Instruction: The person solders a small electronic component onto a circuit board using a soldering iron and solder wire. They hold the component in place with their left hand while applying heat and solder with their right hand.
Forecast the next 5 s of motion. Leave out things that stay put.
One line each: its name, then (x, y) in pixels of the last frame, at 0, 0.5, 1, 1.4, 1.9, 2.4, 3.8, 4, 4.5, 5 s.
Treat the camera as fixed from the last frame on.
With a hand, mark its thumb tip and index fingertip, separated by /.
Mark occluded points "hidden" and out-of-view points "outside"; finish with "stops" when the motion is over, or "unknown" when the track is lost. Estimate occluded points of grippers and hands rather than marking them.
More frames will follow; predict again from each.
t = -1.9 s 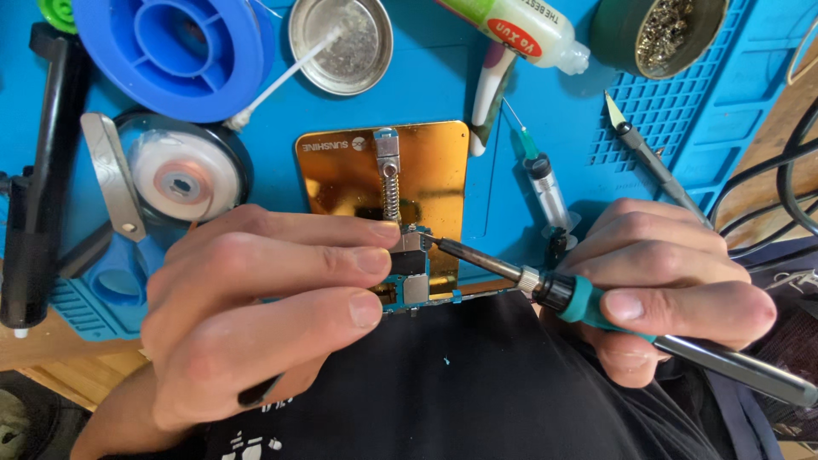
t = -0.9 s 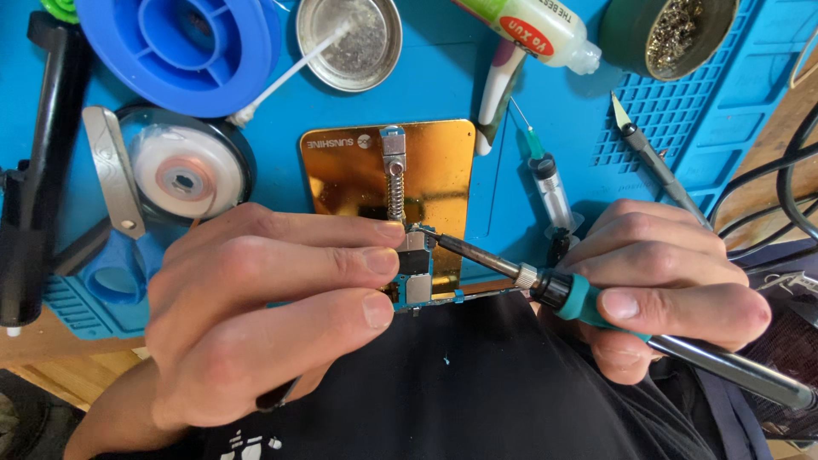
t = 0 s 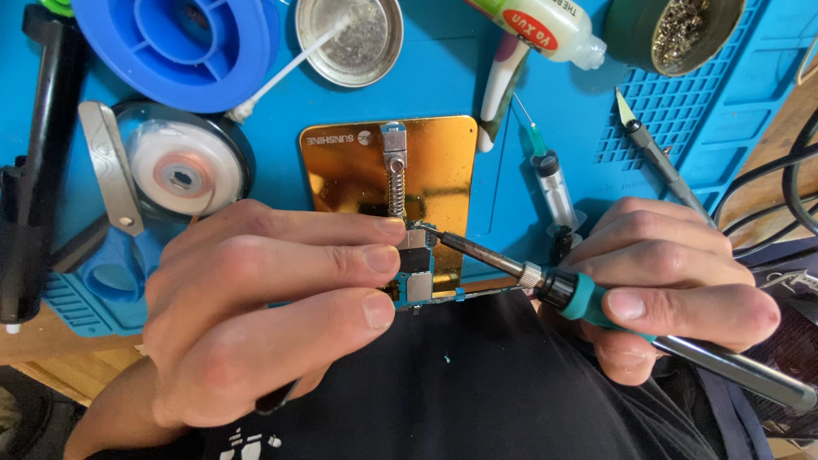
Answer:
thin solder wire: (281, 401) (300, 406) (298, 403) (294, 404) (297, 400) (292, 401) (287, 400) (290, 400) (281, 407) (283, 404)

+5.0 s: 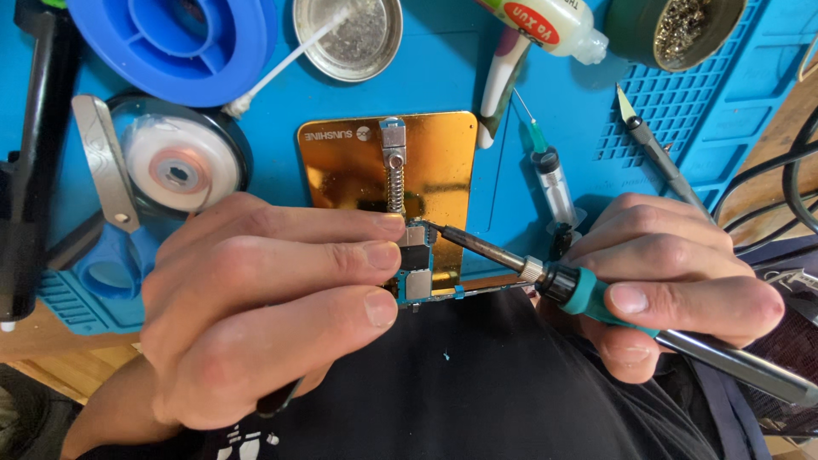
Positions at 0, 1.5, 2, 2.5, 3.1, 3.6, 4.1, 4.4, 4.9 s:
left hand: (375, 294)/(372, 299) (377, 296)/(378, 298) (381, 292)/(376, 299) (384, 296)/(374, 298) (380, 296)/(374, 301) (380, 293)/(373, 300) (382, 296)/(374, 304) (379, 303)/(372, 307) (393, 285)/(381, 300)

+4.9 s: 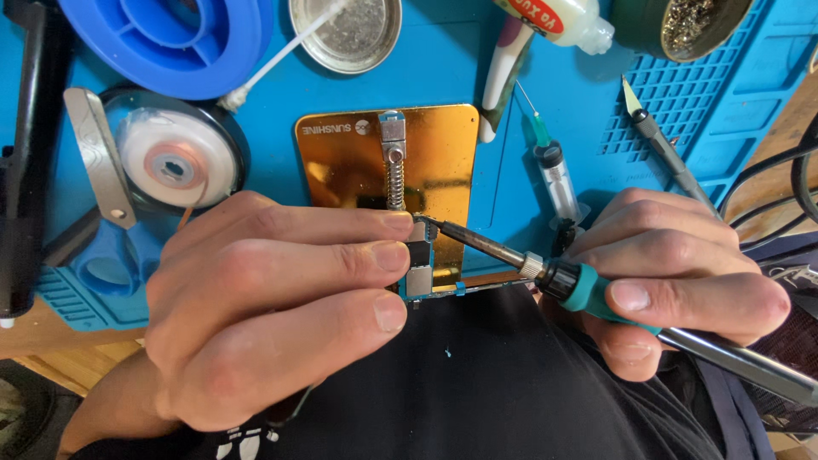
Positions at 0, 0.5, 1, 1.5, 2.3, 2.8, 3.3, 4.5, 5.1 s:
soldering iron with teal grip: (582, 287) (582, 288) (585, 289) (581, 287) (582, 288) (583, 287) (583, 288) (599, 288) (600, 290)
right hand: (626, 342)/(646, 292) (620, 343)/(642, 292) (629, 342)/(647, 294) (624, 341)/(645, 291) (622, 345)/(647, 291) (624, 344)/(647, 293) (622, 344)/(646, 292) (641, 346)/(659, 297) (644, 344)/(660, 300)

